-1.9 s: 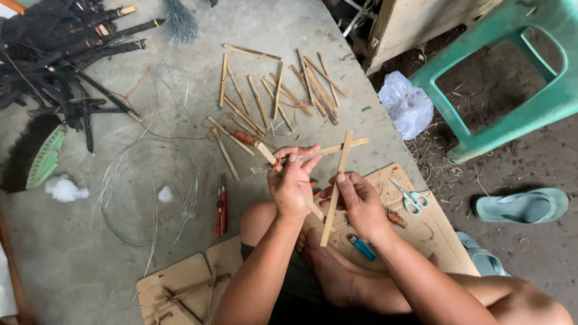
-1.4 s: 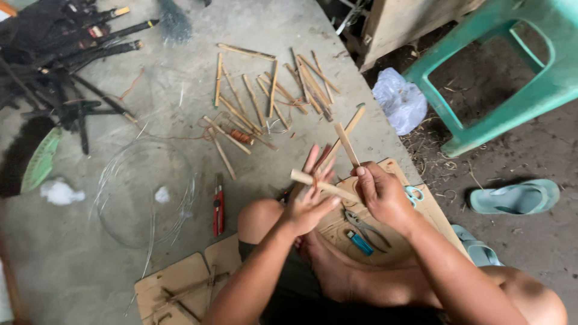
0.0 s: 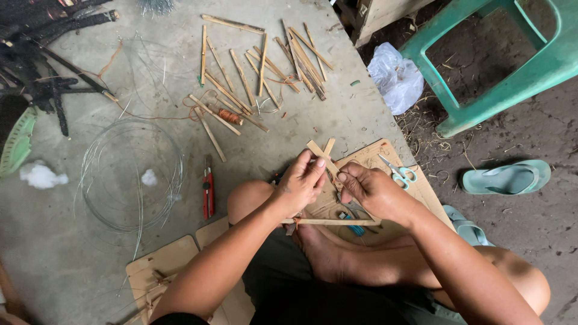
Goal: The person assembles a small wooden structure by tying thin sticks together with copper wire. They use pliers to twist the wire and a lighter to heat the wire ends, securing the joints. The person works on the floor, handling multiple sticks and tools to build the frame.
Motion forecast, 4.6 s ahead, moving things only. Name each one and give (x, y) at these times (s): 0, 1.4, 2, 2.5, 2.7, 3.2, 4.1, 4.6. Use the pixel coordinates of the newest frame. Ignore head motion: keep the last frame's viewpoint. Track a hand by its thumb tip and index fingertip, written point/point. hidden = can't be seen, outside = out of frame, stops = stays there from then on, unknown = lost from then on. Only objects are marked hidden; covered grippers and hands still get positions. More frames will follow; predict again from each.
pair of bamboo sticks tied in a cross: (296, 221) (294, 216) (294, 212) (298, 211) (297, 213) (300, 221) (289, 214) (290, 232)
flat bamboo stick: (341, 181) (342, 184) (330, 172) (327, 166) (329, 168) (335, 177) (329, 178) (334, 232)
left hand: (323, 160)/(329, 162) (326, 163)/(338, 159) (306, 147)/(317, 149) (302, 146)/(313, 145) (301, 147)/(312, 146) (311, 156)/(322, 153) (317, 156)/(326, 156) (347, 206)/(342, 205)
right hand: (339, 180)/(340, 187) (339, 180)/(338, 187) (371, 197)/(356, 187) (378, 192)/(375, 192) (388, 198)/(376, 192) (388, 200)/(371, 194) (370, 210)/(357, 205) (350, 199)/(349, 199)

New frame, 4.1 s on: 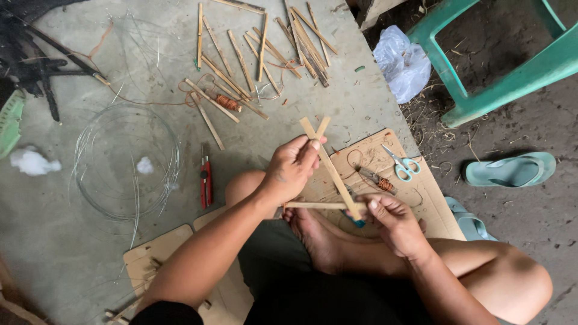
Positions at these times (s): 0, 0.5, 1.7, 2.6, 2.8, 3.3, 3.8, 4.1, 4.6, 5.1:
pair of bamboo sticks tied in a cross: (287, 205) (288, 224) (351, 96) (354, 101) (357, 103) (353, 96) (348, 92) (345, 91) (338, 93) (339, 90)
flat bamboo stick: (331, 169) (334, 225) (347, 162) (334, 164) (332, 165) (331, 157) (323, 157) stops
left hand: (318, 146)/(328, 146) (348, 199)/(342, 197) (305, 155)/(306, 145) (305, 162)/(305, 155) (303, 161)/(304, 155) (301, 154)/(284, 137) (289, 157)/(276, 139) (291, 159)/(280, 150) (289, 158)/(275, 143) (292, 162)/(274, 143)
right hand: (372, 203)/(358, 197) (351, 191)/(349, 191) (398, 168)/(390, 166) (388, 175)/(379, 170) (386, 175)/(378, 172) (389, 164)/(379, 164) (383, 160)/(373, 161) (383, 158)/(372, 154) stops

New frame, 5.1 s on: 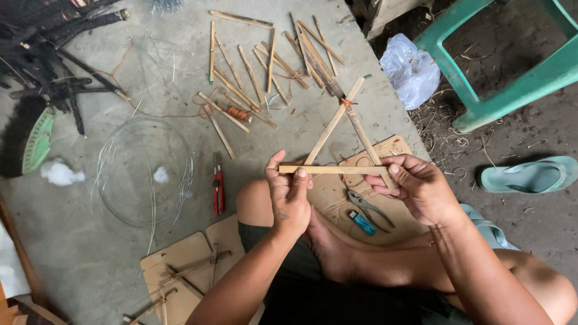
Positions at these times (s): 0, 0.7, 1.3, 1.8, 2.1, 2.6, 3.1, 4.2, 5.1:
pair of bamboo sticks tied in a cross: (347, 103) (328, 118) (346, 182) (308, 215) (285, 216) (278, 221) (301, 225) (309, 234) (310, 236)
flat bamboo stick: (333, 170) (361, 170) (350, 213) (333, 208) (310, 198) (305, 206) (338, 220) (345, 226) (344, 226)
left hand: (303, 172)/(286, 154) (321, 189)/(309, 166) (358, 190)/(350, 163) (349, 181)/(339, 172) (319, 179)/(311, 177) (313, 185)/(306, 186) (355, 195)/(345, 200) (358, 198)/(347, 201) (360, 193)/(348, 200)
right hand: (392, 168)/(381, 164) (407, 149)/(400, 145) (367, 175)/(365, 171) (348, 168)/(346, 164) (365, 129)/(358, 131) (338, 176)/(339, 168) (382, 182)/(373, 179) (369, 184)/(362, 177) (367, 178)/(363, 181)

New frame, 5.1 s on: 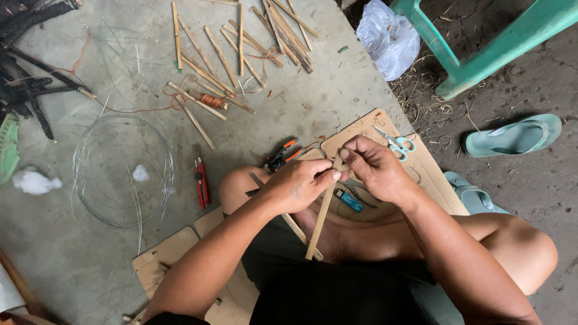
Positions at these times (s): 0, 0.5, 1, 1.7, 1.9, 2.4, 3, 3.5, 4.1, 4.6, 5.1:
pair of bamboo sticks tied in a cross: (289, 221) (287, 219) (289, 219) (285, 226) (286, 226) (286, 215) (258, 168) (253, 168) (254, 166) (245, 159) (257, 167)
flat bamboo stick: (324, 208) (320, 199) (324, 201) (321, 212) (321, 212) (317, 195) (346, 191) (320, 203) (319, 197) (331, 169) (319, 209)
left hand: (337, 174)/(326, 181) (334, 172)/(320, 177) (338, 177)/(329, 178) (341, 199)/(338, 168) (341, 200)/(333, 185) (334, 183)/(323, 179) (331, 199)/(316, 194) (336, 198)/(328, 186) (338, 192)/(325, 180) (326, 173)/(313, 168) (337, 204)/(330, 186)
right hand: (346, 156)/(342, 160) (363, 158)/(353, 155) (366, 146)/(359, 150) (350, 173)/(346, 172) (349, 181)/(344, 179) (360, 171)/(354, 168) (353, 167)/(349, 161) (359, 199)/(349, 179) (352, 195)/(342, 189) (361, 221)/(357, 213) (357, 183)/(342, 170)

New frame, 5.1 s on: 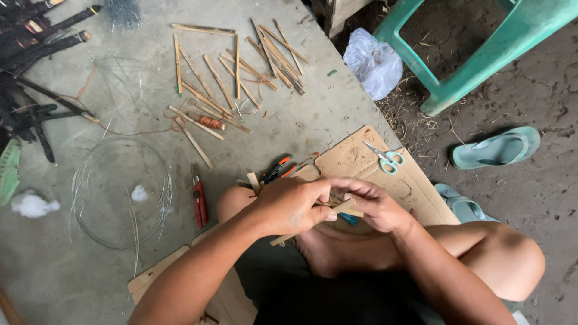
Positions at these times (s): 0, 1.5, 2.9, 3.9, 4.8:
pair of bamboo sticks tied in a cross: (255, 184) (252, 177) (257, 170) (261, 181) (256, 182)
flat bamboo stick: (314, 223) (314, 208) (325, 197) hidden hidden
left hand: (332, 218)/(324, 201) (327, 200)/(317, 192) (327, 199)/(317, 188) (329, 210)/(322, 203) (322, 200)/(315, 193)
right hand: (351, 200)/(336, 187) (349, 186)/(344, 184) (353, 206)/(336, 195) (351, 208)/(338, 198) (354, 217)/(341, 206)

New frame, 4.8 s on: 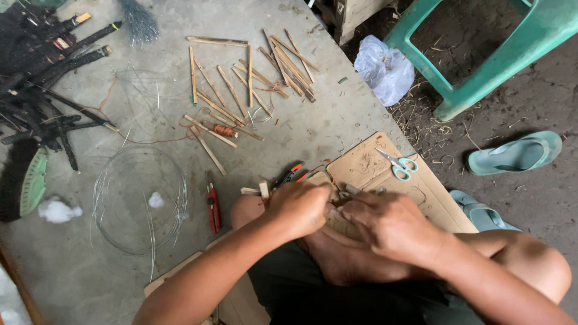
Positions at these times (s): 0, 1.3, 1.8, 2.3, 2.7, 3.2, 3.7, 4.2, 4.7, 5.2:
pair of bamboo sticks tied in a cross: (264, 191) (267, 207) (272, 214) (310, 237) (316, 223) (318, 212) (316, 223) (317, 223) (303, 225) (287, 217)
flat bamboo stick: hidden (346, 224) (333, 218) (333, 215) (337, 196) (343, 185) (345, 200) (344, 195) (329, 201) (314, 196)
wooden spool of copper wire: (354, 190) hidden hidden hidden hidden (366, 205) (337, 195) (350, 205) (440, 154) (527, 186)
left hand: (329, 208)/(322, 201) (340, 231)/(326, 227) (336, 203)/(330, 201) (333, 190)/(330, 186) (344, 174)/(336, 166) (345, 158)/(342, 156) (343, 169)/(343, 171) (340, 167)/(339, 171) (330, 179)/(326, 177) (322, 172)/(317, 170)
right hand: (361, 225)/(348, 214) (350, 215)/(336, 209) (347, 201)/(342, 195) (335, 201)/(328, 198) (345, 194)/(339, 191) (368, 208)/(368, 195) (346, 208)/(338, 191) (336, 214)/(342, 177) (414, 179)/(415, 176) (470, 193)/(474, 186)

